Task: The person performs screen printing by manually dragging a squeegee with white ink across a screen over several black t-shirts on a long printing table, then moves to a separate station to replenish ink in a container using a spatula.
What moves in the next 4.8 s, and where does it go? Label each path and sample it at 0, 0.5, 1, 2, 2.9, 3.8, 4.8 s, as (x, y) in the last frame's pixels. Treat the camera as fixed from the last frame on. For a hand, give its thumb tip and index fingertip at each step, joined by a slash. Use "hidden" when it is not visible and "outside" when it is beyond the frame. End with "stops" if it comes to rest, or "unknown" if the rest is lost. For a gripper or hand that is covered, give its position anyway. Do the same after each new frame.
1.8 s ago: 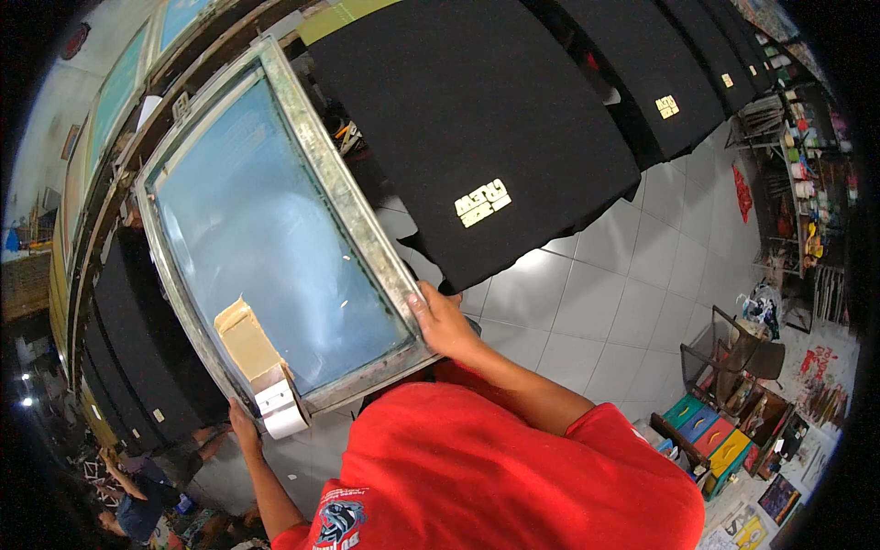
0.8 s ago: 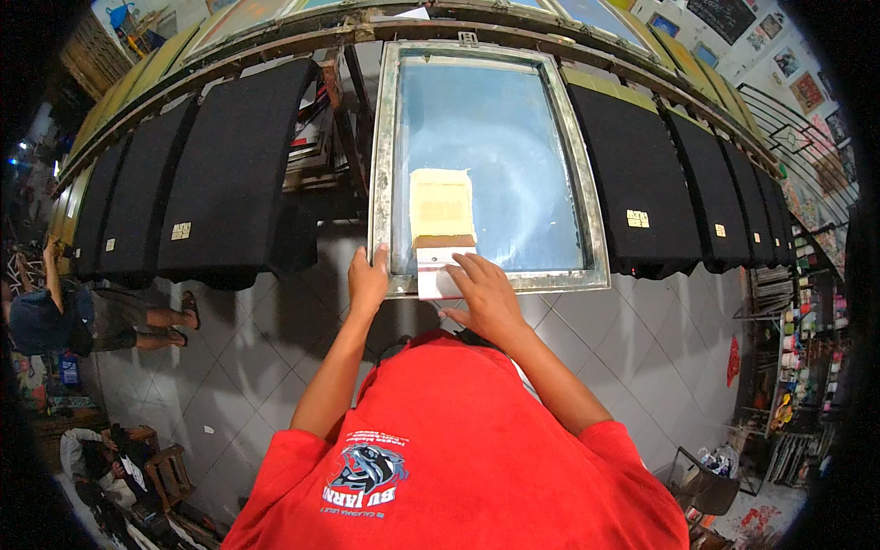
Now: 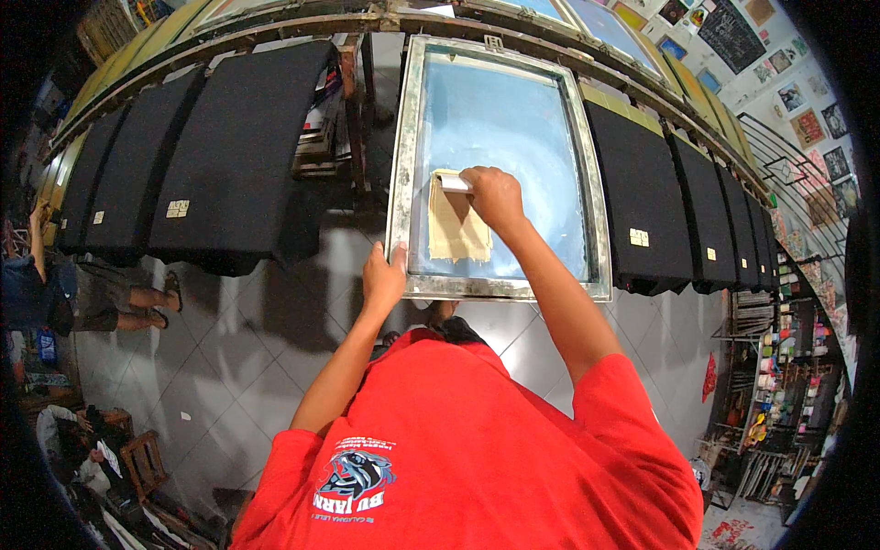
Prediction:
small squeegee with metal handle: (458, 183) (455, 229) (457, 242) (455, 173) (454, 271) (444, 277) (441, 270)
left hand: (400, 244)/(378, 244) (400, 241)/(379, 241) (400, 246)/(376, 247) (400, 241)/(377, 242) (394, 244)/(385, 253) (383, 254)/(380, 263) (381, 249)/(374, 256)
right hand: (473, 188)/(470, 186) (472, 231)/(472, 227) (473, 252)/(463, 239) (474, 178)/(470, 173) (601, 262)/(609, 270) (607, 255)/(597, 264) (602, 252)/(593, 267)

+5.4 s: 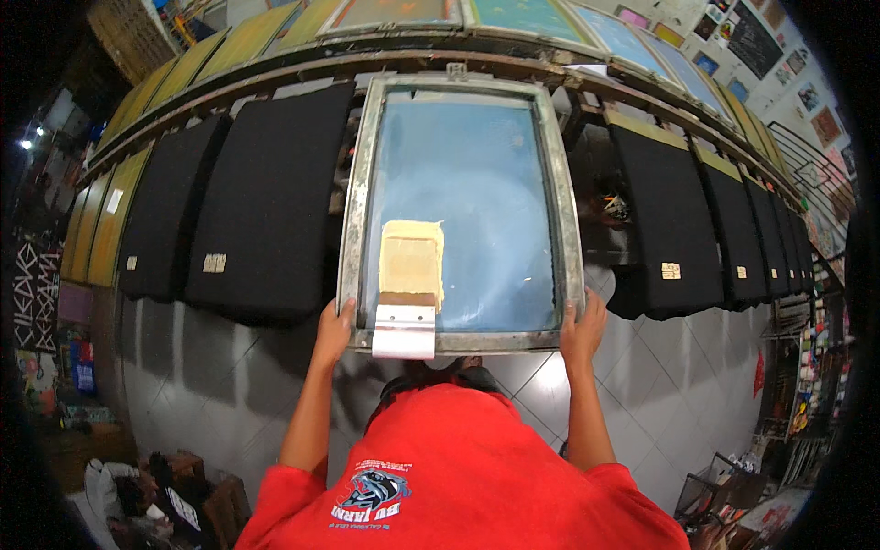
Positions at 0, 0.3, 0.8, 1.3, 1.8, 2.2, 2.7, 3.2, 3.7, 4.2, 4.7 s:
small squeegee with metal handle: (406, 326) (405, 322) (408, 272) (410, 266) (403, 291) (408, 240) (408, 315) (407, 245) (407, 322) (420, 322) (417, 323)
right hand: (561, 306)/(574, 295) (416, 370)/(411, 335) (425, 277)/(424, 273) (427, 271)/(427, 260) (421, 297)/(420, 292) (423, 252)/(424, 243) (426, 320)/(417, 307) (424, 255)/(426, 247) (405, 356)/(417, 315) (595, 297)/(593, 309) (592, 302)/(585, 308)

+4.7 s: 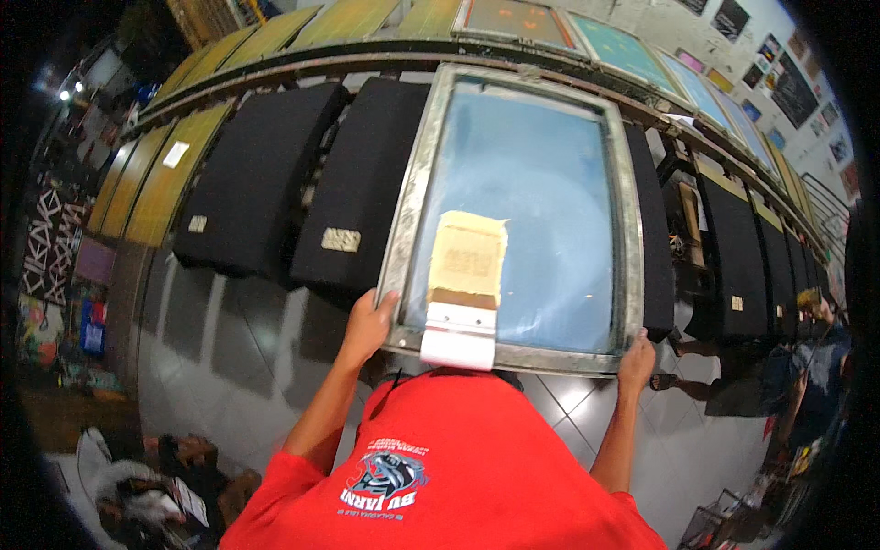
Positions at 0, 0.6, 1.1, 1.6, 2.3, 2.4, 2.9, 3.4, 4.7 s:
metal screen-printing frame with blue mesh: (520, 217) (520, 213) (517, 216) (519, 220) (516, 216) (515, 215) (507, 212) (503, 206) (506, 219)
small squeegee with metal handle: (461, 330) (456, 321) (458, 323) (450, 326) (448, 323) (454, 326) (456, 323) (459, 228) (460, 228)
left hand: (392, 292)/(392, 297) (387, 289)/(386, 298) (387, 292)/(387, 296) (384, 292)/(386, 294) (375, 291)/(367, 296) (382, 297)/(377, 302) (396, 295)/(392, 297) stops
right hand: (644, 329)/(634, 337) (638, 315)/(626, 329) (638, 313)/(628, 325) (626, 314)/(617, 325) (628, 329)/(638, 319) (612, 346)/(631, 328) (464, 358)/(460, 327) (477, 241)/(473, 231) (473, 240)/(476, 232)

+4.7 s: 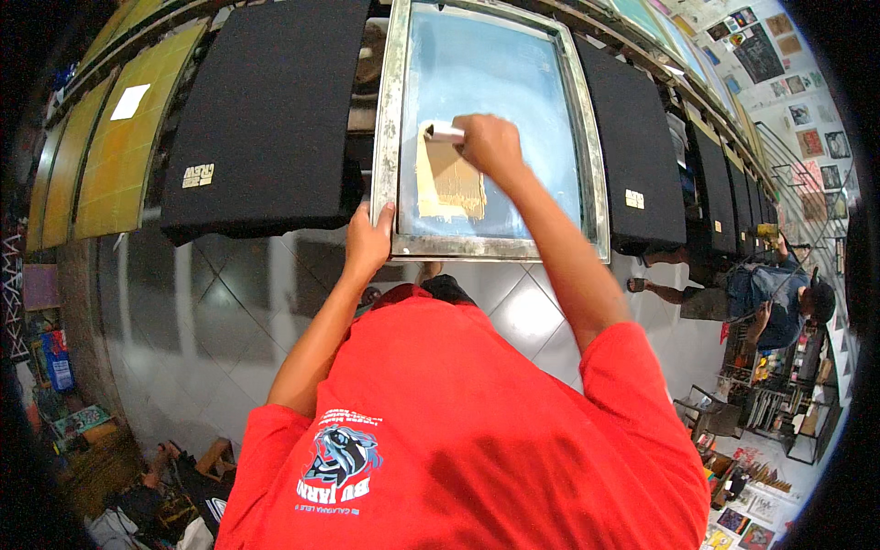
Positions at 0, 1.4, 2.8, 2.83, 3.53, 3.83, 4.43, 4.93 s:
metal screen-printing frame with blue mesh: (492, 126) (493, 122) (474, 118) (474, 116) (477, 117) (475, 118) stops
small squeegee with metal handle: (447, 135) (448, 230) (420, 230) (418, 229) (425, 227) (424, 231) (424, 235) (438, 199)
left hand: (390, 204)/(382, 210) (388, 202)/(374, 204) (362, 212)/(356, 215) (362, 212)/(355, 215) (368, 209)/(360, 211) (367, 210)/(360, 214) (365, 213)/(353, 212) (379, 204)/(370, 206)
right hand: (461, 145)/(464, 138) (446, 266)/(462, 221) (586, 204)/(575, 215) (587, 203)/(576, 215) (592, 203)/(582, 218) (590, 203)/(579, 217) (534, 228)/(546, 204) (458, 213)/(453, 195)

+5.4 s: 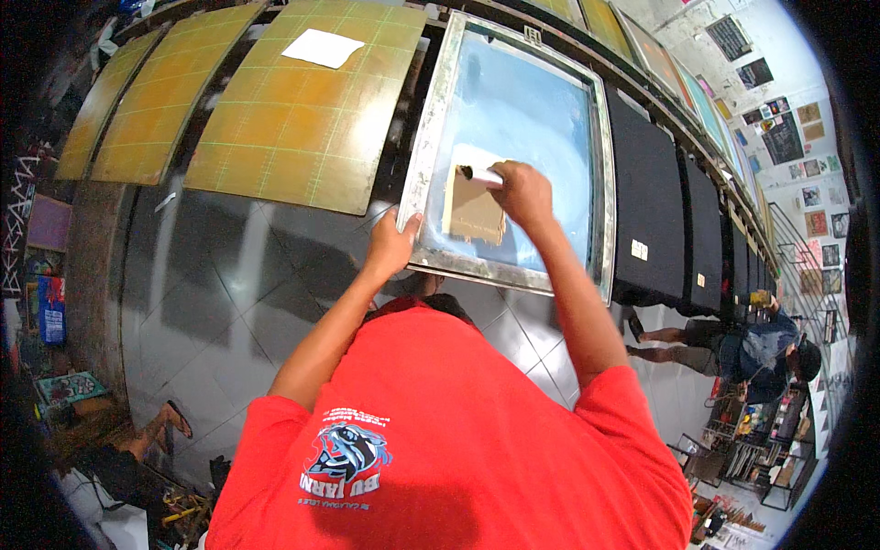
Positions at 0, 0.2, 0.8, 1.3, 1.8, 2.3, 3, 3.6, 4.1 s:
metal screen-printing frame with blue mesh: (517, 154) (514, 153) (514, 164) (516, 158) (517, 162) (517, 165) (525, 168) (560, 202) (561, 307)
small squeegee with metal handle: (483, 176) (481, 205) (470, 242) (479, 208) (482, 161) (480, 210) (452, 250) (437, 264) (420, 321)
left hand: (417, 216)/(407, 214) (416, 214)/(405, 214) (416, 216)/(406, 216) (418, 212)/(401, 214) (418, 216)/(403, 217) (416, 212)/(395, 209) (407, 213)/(401, 215) (412, 207)/(405, 203) (445, 239)/(441, 236)
right hand: (499, 187)/(497, 174) (496, 216)/(497, 200) (488, 245)/(487, 239) (497, 219)/(496, 207) (496, 175)/(496, 163) (497, 225)/(494, 210) (613, 272)/(608, 283) (601, 342)/(587, 349) (509, 478)/(496, 477)

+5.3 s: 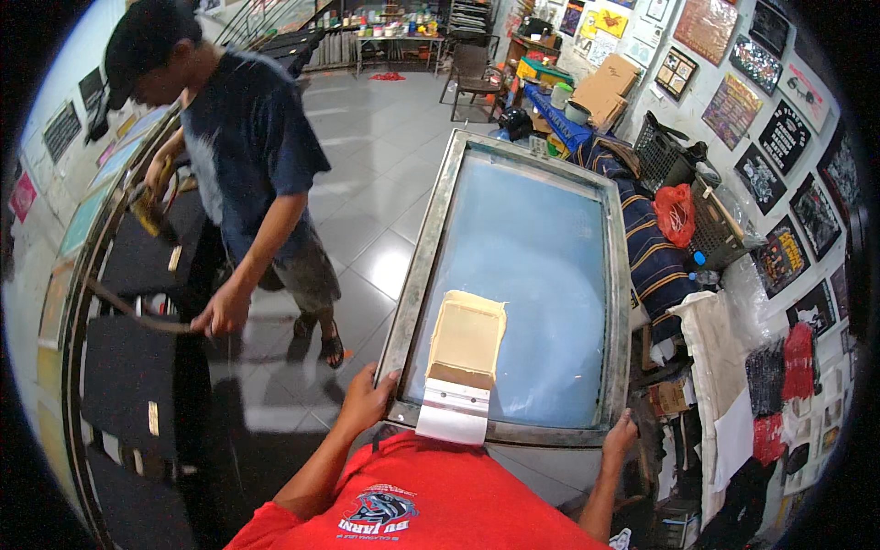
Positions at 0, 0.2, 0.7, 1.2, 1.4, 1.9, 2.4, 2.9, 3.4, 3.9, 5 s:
metal screen-printing frame with blue mesh: (518, 286) (518, 288) (493, 264) (415, 142) (411, 133) (376, 78) (379, 49) (404, 23) (416, 11) (433, 3) (455, 7)
small squeegee with metal handle: (455, 406) (453, 406) (449, 393) (376, 242) (368, 211) (345, 122) (346, 76) (381, 41) (397, 26) (421, 14) (445, 19)
left hand: (393, 373)/(387, 372) (394, 371)/(387, 368) (377, 366)/(372, 377) (317, 226)/(320, 246) (317, 185)/(320, 204) (306, 111)/(309, 126) (318, 68)/(321, 75) (359, 31)/(360, 36) (378, 16)/(379, 20) (404, 4)/(405, 8) (427, 5)/(427, 7)
right hand: (626, 409)/(615, 421) (621, 414)/(609, 424) (624, 358)/(615, 369) (547, 232)/(543, 252) (523, 205)/(519, 223) (456, 110)/(457, 124) (433, 73)/(431, 84) (450, 41)/(450, 50) (454, 27)/(454, 34) (470, 15)/(470, 21) (491, 21)/(495, 24)

